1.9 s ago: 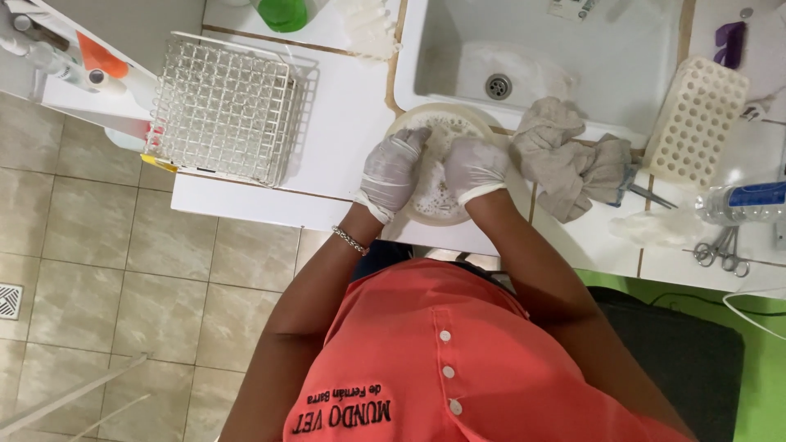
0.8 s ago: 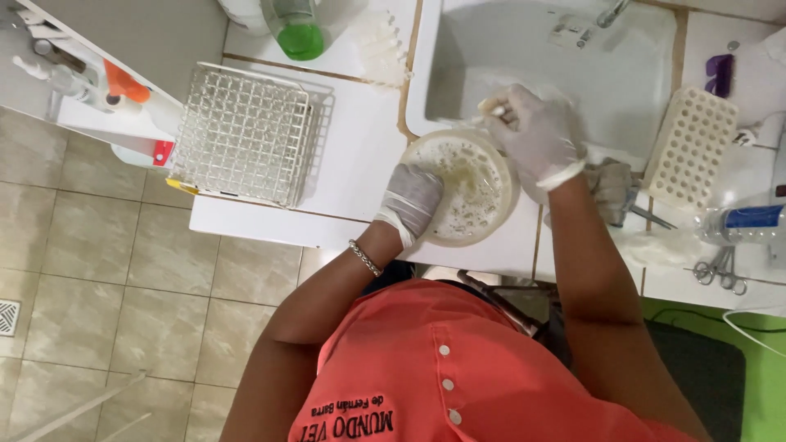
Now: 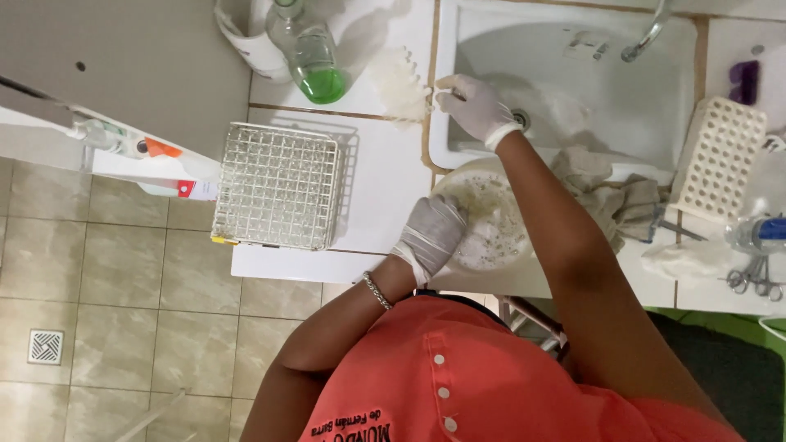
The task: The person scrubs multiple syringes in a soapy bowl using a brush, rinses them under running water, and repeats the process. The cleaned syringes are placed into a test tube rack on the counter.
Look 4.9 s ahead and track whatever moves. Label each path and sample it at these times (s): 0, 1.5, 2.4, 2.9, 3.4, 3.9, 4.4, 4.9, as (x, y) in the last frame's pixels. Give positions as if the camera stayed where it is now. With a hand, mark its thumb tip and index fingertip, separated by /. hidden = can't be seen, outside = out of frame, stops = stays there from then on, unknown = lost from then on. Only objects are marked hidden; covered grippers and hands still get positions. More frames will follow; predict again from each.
small white-bristled tube brush: hidden (538, 202) (516, 201) (516, 206) (522, 209) (537, 202) (501, 216) (501, 211)
clear plastic tube: hidden (479, 211) (484, 211) (481, 213) (479, 216) (468, 219) (460, 218) (466, 204)
left hand: (447, 213)/(457, 214) (470, 215)/(482, 205) (479, 213)/(494, 204) (472, 214)/(489, 205) (473, 217)/(484, 208) (452, 231)/(467, 212) (469, 222)/(474, 200) (473, 216)/(474, 190)
right hand: (442, 95)/(438, 86) (568, 182)/(571, 184) (521, 190)/(525, 192) (529, 191)/(535, 191) (544, 190)/(546, 192) (590, 178)/(593, 173) (493, 222)/(513, 218) (507, 217)/(509, 204)

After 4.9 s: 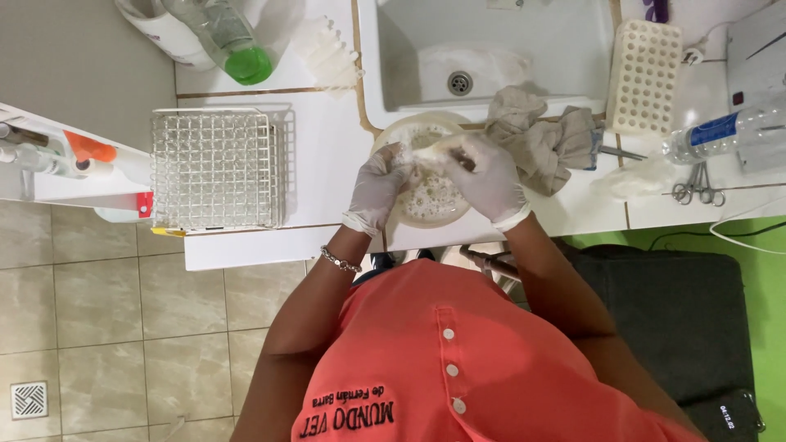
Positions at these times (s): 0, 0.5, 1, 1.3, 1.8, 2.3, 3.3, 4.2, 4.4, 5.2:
clear plastic tube: (404, 157) (417, 164) (423, 158) (429, 162) (429, 164) (430, 165) hidden hidden hidden hidden
left hand: (412, 167)/(410, 143) (428, 173)/(431, 152) (435, 167)/(429, 154) (436, 171)/(437, 174) (410, 154)/(418, 134) (435, 169)/(438, 161) (328, 68)/(324, 64) (388, 180)/(393, 184) (390, 176)/(393, 181) (414, 168)/(417, 147)
right hand: (438, 157)/(439, 145) (441, 129)/(446, 129) (433, 130)/(427, 139) (424, 131)/(425, 137) (440, 167)/(434, 144) (444, 136)/(450, 123) (430, 194)/(426, 172) (431, 165)/(442, 164) (445, 156)/(448, 160) (438, 172)/(440, 170)

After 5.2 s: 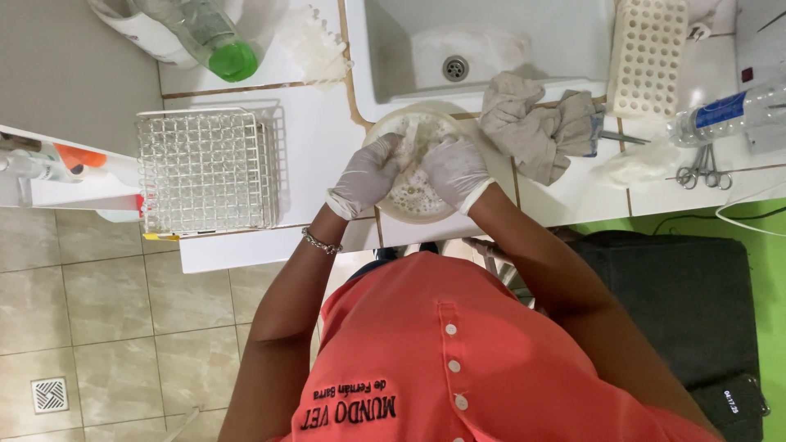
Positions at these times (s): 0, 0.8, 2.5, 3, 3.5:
small white-bristled tube brush: hidden hidden (436, 111) (436, 114) (419, 142)
clear plastic tube: (407, 140) (396, 121) (404, 132) (411, 140) (406, 156)
left hand: (409, 162)/(411, 141) (410, 132)/(411, 130) (409, 143)/(416, 134) (395, 157)/(413, 135) (403, 161)/(416, 140)
right hand: (434, 164)/(437, 162) (398, 205)/(405, 196) (447, 121)/(441, 109) (492, 69)/(502, 92) (427, 123)/(409, 118)

